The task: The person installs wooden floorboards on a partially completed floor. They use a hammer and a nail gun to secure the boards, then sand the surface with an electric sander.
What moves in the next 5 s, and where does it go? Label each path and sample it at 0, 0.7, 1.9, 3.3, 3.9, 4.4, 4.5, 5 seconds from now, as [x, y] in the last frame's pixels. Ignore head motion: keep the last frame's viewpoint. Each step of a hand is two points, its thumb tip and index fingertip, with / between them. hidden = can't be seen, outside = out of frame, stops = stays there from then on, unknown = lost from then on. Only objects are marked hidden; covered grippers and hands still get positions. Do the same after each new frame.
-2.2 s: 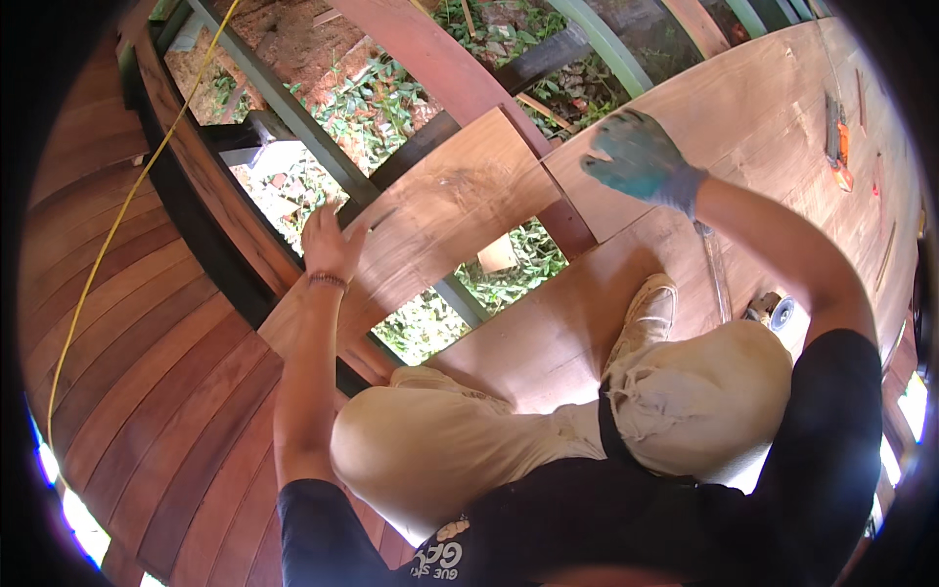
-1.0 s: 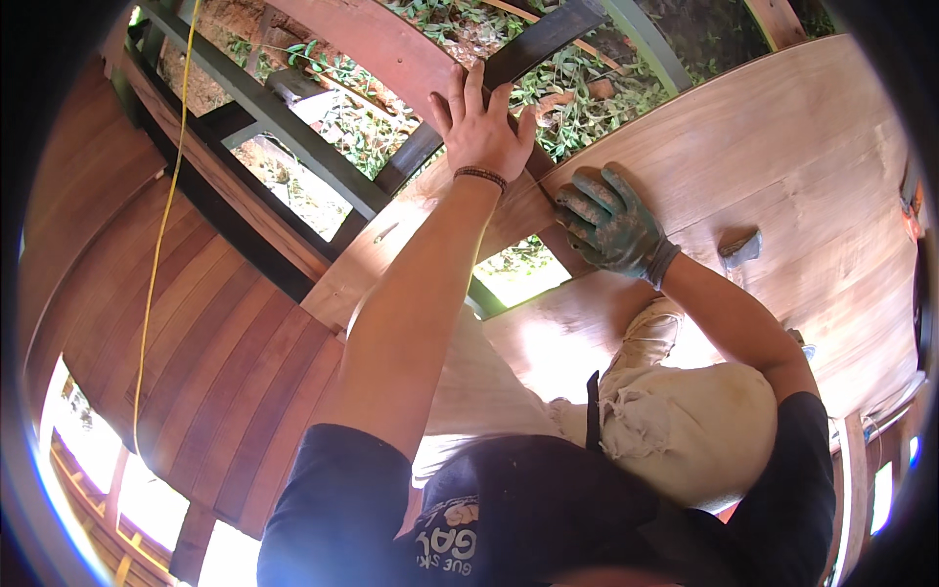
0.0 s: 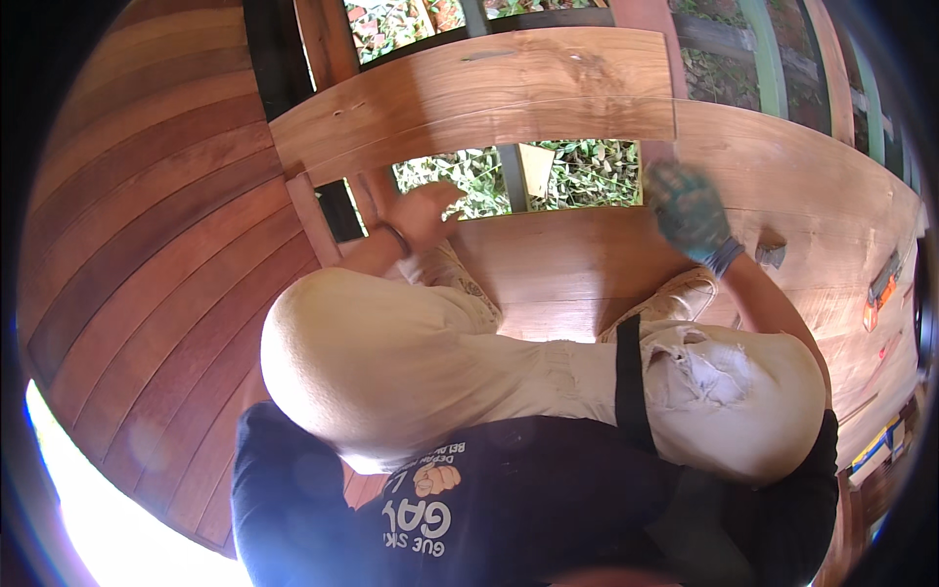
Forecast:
short wooden floorboard with dark knots: [469, 91] [469, 91] [469, 91] [469, 91] [471, 99] [456, 71] [470, 93] [518, 22]
left hand: [462, 209]/[467, 196] [454, 241]/[454, 240] [395, 262]/[369, 238] [70, 247]/[66, 235] [113, 193]/[113, 182] [101, 216]/[97, 208] [104, 218]/[100, 211] [106, 210]/[104, 204]
right hand: [660, 204]/[649, 178] [612, 218]/[619, 213] [595, 170]/[605, 176] outside [353, 56]/[381, 36] [316, 63]/[346, 38] [336, 54]/[373, 35] outside

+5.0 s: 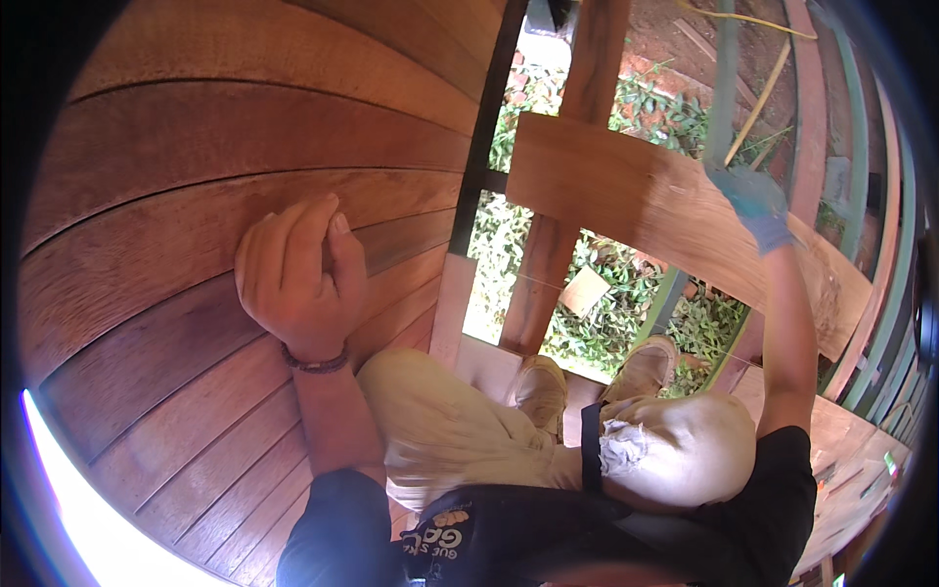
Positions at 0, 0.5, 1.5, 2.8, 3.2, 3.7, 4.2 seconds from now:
short wooden floorboard with dark knots: [687, 213] [735, 316] outside outside outside outside outside
left hand: [332, 213]/[330, 197] [530, 282]/[509, 233] unknown
right hand: [711, 177]/[714, 169] [853, 423]/[843, 438] unknown

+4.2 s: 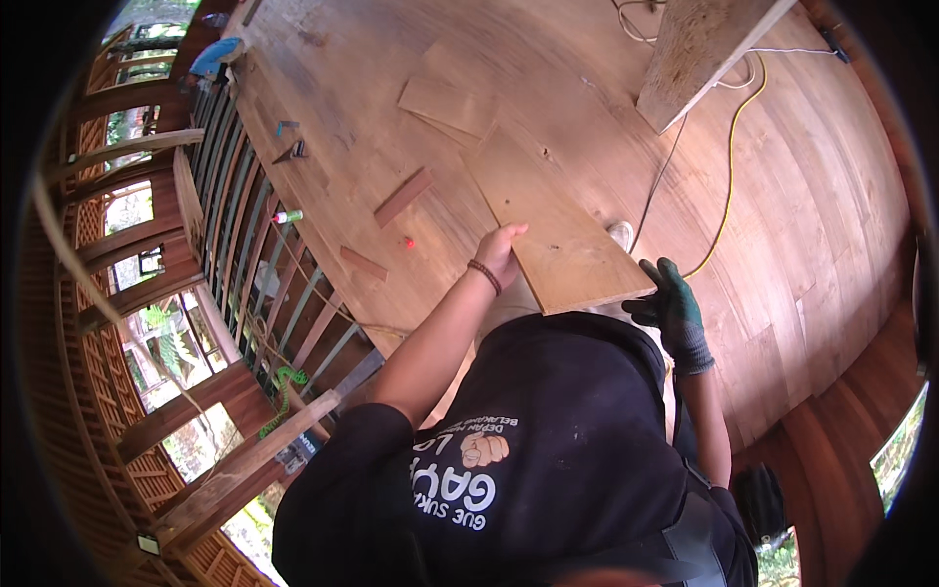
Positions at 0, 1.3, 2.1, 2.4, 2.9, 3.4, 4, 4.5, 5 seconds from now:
short wooden floorboard with dark knots: [546, 227] outside outside outside outside outside outside outside outside
left hand: [522, 225]/[535, 223] outside outside outside outside outside outside stops
right hand: [669, 265]/[643, 261] outside unknown

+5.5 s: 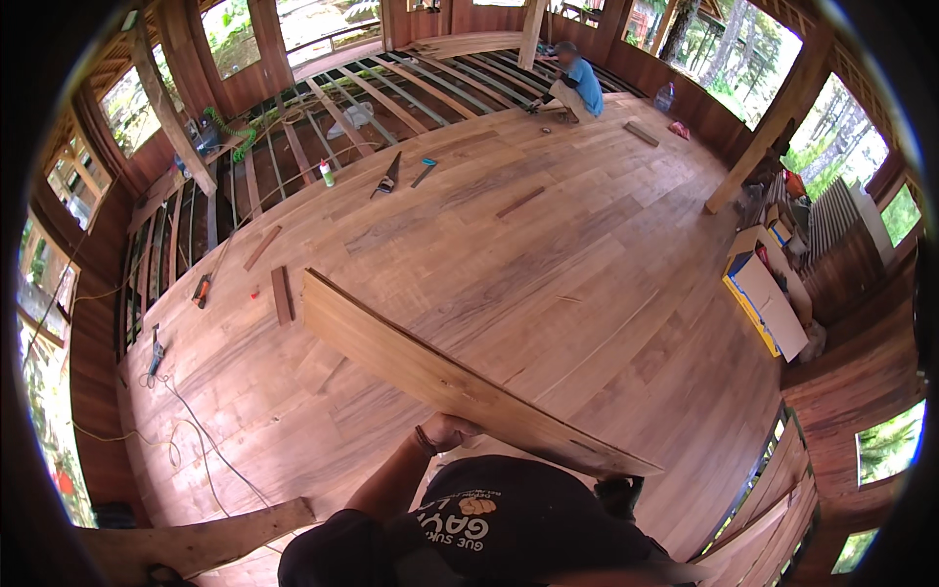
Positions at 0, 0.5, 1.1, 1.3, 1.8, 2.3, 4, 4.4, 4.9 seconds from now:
short wooden floorboard with dark knots: [458, 390] [439, 389] [447, 314] [480, 262] [513, 175] [531, 109] [580, 48] stops
left hand: [473, 431]/[484, 406] [453, 419]/[468, 393] [466, 322]/[476, 316] [503, 262]/[511, 258] [530, 163]/[534, 160] [547, 94]/[550, 93] [571, 40]/[572, 42] stops
right hand: [640, 471]/[615, 465] [634, 448]/[614, 448] [621, 386]/[602, 388] [635, 338]/[617, 335] [643, 219]/[628, 219] [635, 157]/[622, 157] [605, 66]/[604, 66] stops

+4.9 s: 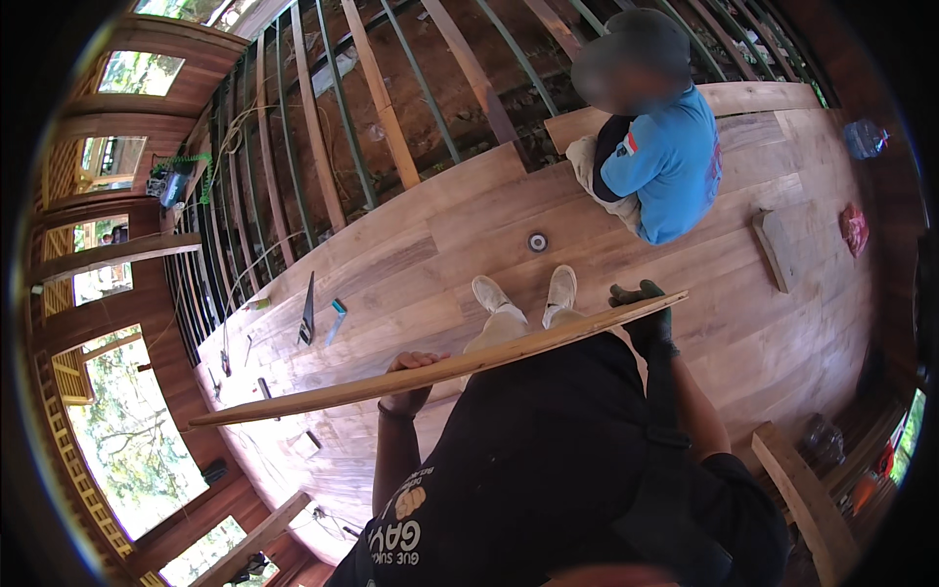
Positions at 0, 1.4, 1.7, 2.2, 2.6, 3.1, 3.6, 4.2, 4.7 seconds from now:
short wooden floorboard with dark knots: [458, 365] [443, 372] [441, 373] [440, 373] [439, 372] [439, 373] [433, 363] [449, 313] [470, 333]
left hand: [413, 369]/[412, 369] [410, 383]/[410, 373] [414, 382]/[409, 374] [419, 387]/[407, 375] [421, 388]/[408, 374] [416, 386]/[409, 374] [420, 386]/[418, 364] [417, 359]/[419, 341] [434, 364]/[443, 350]
right hand: [644, 288]/[637, 283] [619, 302]/[627, 283] [619, 302]/[626, 286] [623, 296]/[627, 281] [618, 297]/[624, 285] [615, 300]/[622, 283] [614, 308]/[619, 292] [648, 267]/[633, 261] [623, 290]/[614, 288]

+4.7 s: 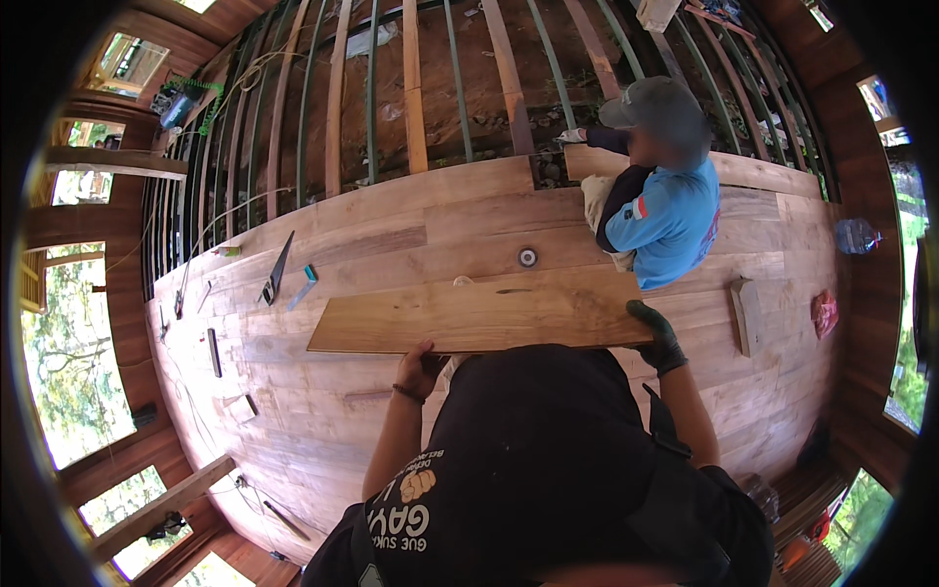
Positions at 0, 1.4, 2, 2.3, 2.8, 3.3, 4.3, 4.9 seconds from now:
short wooden floorboard with dark knots: [477, 316] [478, 320] [477, 322] [462, 317] [349, 269] [353, 230] [383, 231] [386, 219]
long light wooden floorboard: [729, 169] [729, 169] [729, 169] [729, 169] [729, 169] [729, 169] [633, 151] [609, 150]
left hand: [428, 341]/[437, 329] [429, 344]/[439, 334] [421, 348]/[430, 340] [412, 346]/[418, 335] [369, 278]/[365, 277] [383, 233]/[377, 240] [371, 231]/[359, 240] [380, 223]/[369, 224]
right hand: [637, 304]/[624, 303] [634, 301]/[622, 299] [621, 291]/[612, 293] [616, 274]/[608, 282] [585, 230]/[579, 242] [562, 190]/[561, 187] [585, 147]/[588, 146] [560, 156]/[564, 143]

